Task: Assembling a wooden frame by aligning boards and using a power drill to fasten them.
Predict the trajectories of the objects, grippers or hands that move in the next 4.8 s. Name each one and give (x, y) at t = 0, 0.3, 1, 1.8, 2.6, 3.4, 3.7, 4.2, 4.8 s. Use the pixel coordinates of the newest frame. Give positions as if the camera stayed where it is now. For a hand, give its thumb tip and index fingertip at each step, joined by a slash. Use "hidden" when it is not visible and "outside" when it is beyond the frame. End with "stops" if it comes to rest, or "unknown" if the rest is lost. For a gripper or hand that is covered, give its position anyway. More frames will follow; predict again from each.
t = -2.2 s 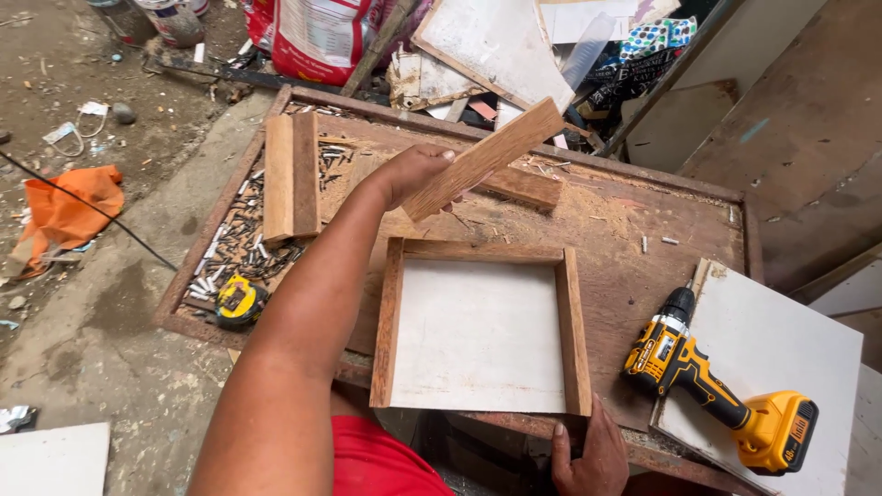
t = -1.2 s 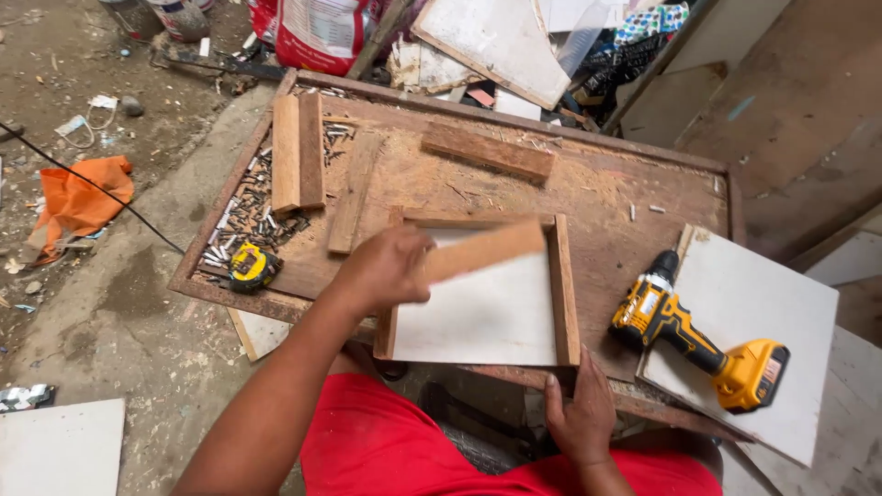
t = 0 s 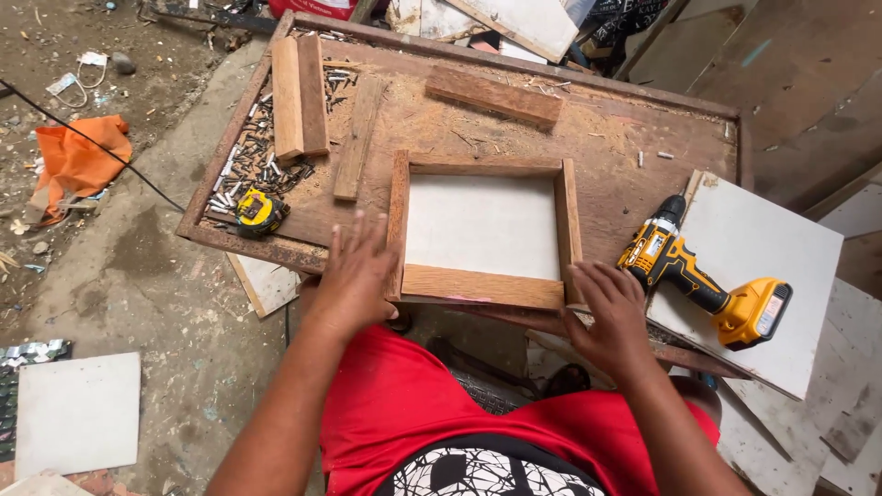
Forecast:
left hand: (390, 315)/(400, 243) (419, 305)/(431, 259) (408, 305)/(423, 245) (429, 328)/(409, 305) (416, 310)/(427, 279) (409, 301)/(427, 252) (404, 310)/(418, 247) (406, 304)/(411, 268) (422, 301)/(378, 247)
right hand: (565, 310)/(571, 269) (546, 311)/(538, 279) (555, 300)/(550, 289) (550, 308)/(548, 292) (552, 312)/(546, 287) (561, 305)/(552, 285) (581, 306)/(568, 259) (557, 319)/(555, 271) (556, 313)/(588, 267)

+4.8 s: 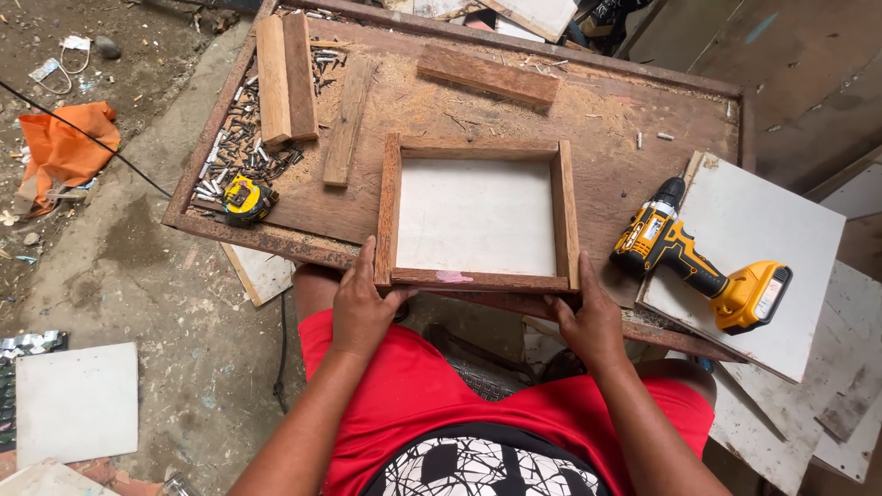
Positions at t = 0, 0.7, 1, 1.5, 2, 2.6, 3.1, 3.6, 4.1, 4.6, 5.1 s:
wooden board with pink mark: (478, 281) (478, 282) (479, 281) (478, 280) (477, 278) (480, 280) (481, 280) (479, 281) (464, 279) (431, 264) (433, 263)
left hand: (414, 289)/(368, 234) (402, 290)/(400, 271) (401, 292)/(399, 274) (400, 303)/(397, 258) (396, 291)/(385, 243) (396, 303)/(363, 244) (405, 318)/(371, 271) (407, 322)/(372, 273) (400, 305)/(358, 262) (342, 242)/(346, 198) (402, 158)/(370, 137)
right hand: (551, 300)/(584, 252) (557, 287)/(558, 268) (552, 299)/(572, 254) (552, 289)/(556, 262) (554, 281)/(553, 266) (553, 290)/(575, 249) (552, 299)/(590, 249) (555, 300)/(585, 256) (555, 308)/(572, 265) (527, 340)/(531, 304) (620, 251)/(603, 222)

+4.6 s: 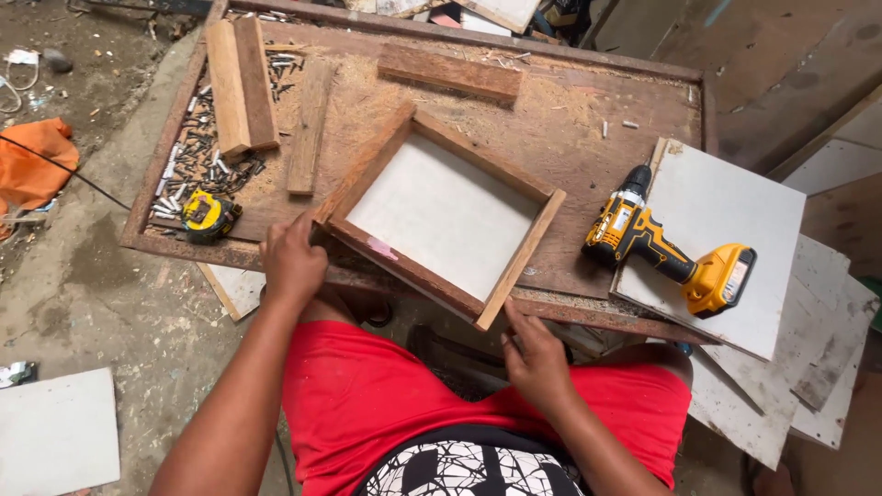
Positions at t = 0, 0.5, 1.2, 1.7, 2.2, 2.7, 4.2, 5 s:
wooden frame with white base panel: (441, 214) (444, 211) (444, 210) (434, 212) (438, 205) (432, 194) (434, 204) (434, 204)
dark brown wooden board: (449, 74) (449, 74) (449, 74) (449, 74) (449, 74) (449, 74) (460, 85) (418, 212)
left hand: (311, 251)/(312, 207) (365, 163)/(331, 143) (371, 168)/(354, 181) (363, 141)/(355, 180) (351, 159)/(344, 183) (345, 149)/(348, 186) (328, 192)/(301, 212) (393, 251)/(373, 256)
right hand: (505, 339)/(506, 302) (589, 244)/(571, 216) (497, 265)/(491, 212) (519, 271)/(502, 223) (517, 264)/(507, 215) (536, 249)/(521, 207) (471, 171)/(497, 165) (470, 258)/(485, 241)

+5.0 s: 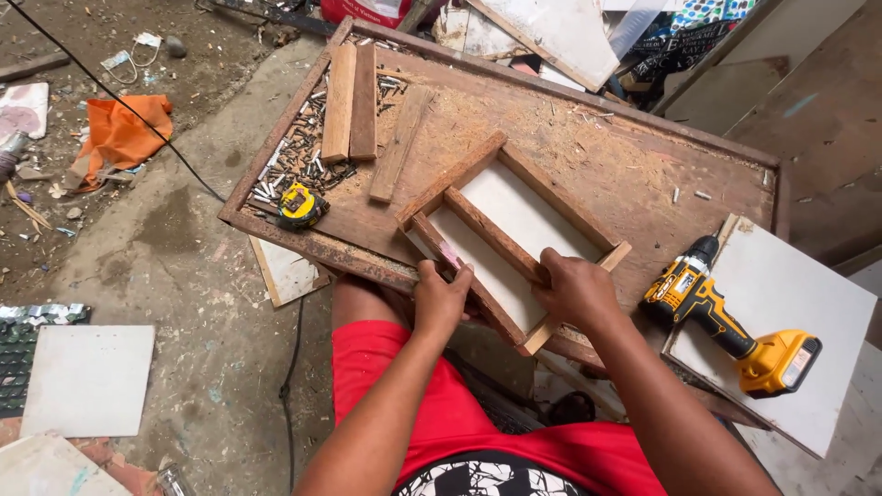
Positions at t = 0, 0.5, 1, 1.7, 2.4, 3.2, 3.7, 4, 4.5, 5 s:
dark brown wooden board: (499, 238) (493, 247) (476, 268) (468, 275) (472, 271) stops
right hand: (534, 290)/(551, 277) (510, 279)/(521, 277) (497, 289)/(492, 288) (474, 281)/(467, 268) (480, 279)/(470, 264) (478, 276)/(470, 263) stops

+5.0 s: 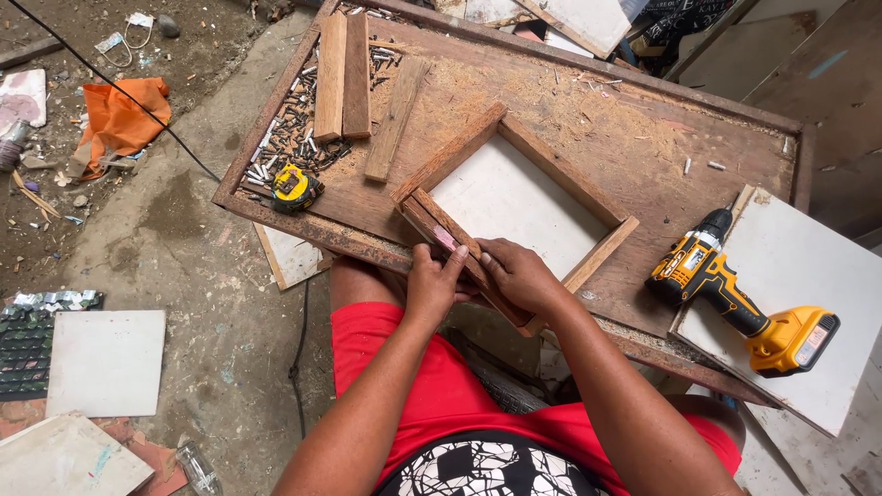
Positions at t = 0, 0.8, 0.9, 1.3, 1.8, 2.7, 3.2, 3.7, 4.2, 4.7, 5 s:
wooden board with pink mark: (460, 260) (459, 260) (458, 260) (458, 262) (449, 273) (443, 289) (508, 252) (578, 152) (573, 158) (575, 169) (576, 169)
dark brown wooden board: (473, 249) (471, 251) (471, 250) (484, 251) (540, 199) (730, 134) stops
left hand: (470, 245)/(446, 249) (467, 246)/(445, 251) (467, 245)/(446, 250) (468, 246)/(445, 251) (435, 270)/(427, 269) (477, 274)/(443, 258) (512, 263)/(506, 249) (548, 334)/(561, 292) stops
right hand: (480, 251)/(468, 236) (479, 251)/(469, 237) (479, 251)/(470, 237) (479, 253)/(472, 239) (538, 212)/(538, 197) (640, 246)/(643, 225) (525, 315)/(522, 294) (606, 186)/(610, 168) (603, 172)/(596, 164) (598, 177)/(592, 167) (602, 180)/(593, 169)

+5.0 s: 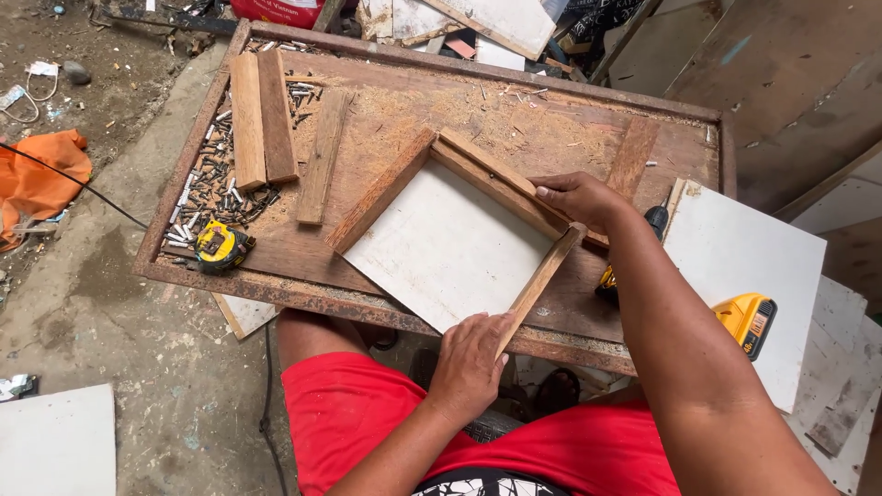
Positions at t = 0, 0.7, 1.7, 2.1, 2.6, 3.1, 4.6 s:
wooden board with pink mark: (513, 186) (513, 185) (535, 141) (532, 124) (534, 142) (509, 181) (498, 177)
left hand: (502, 357)/(511, 315) (501, 357)/(511, 316) (500, 358)/(512, 316) (501, 356)/(513, 314) (502, 358)/(512, 316) (500, 357)/(512, 315) (446, 184)/(419, 142)
right hand: (539, 194)/(529, 183) (537, 195)/(529, 184) (578, 163)/(567, 153) (570, 182)/(594, 138) (571, 193)/(593, 156) (542, 194)/(534, 186) (525, 226)/(525, 188)

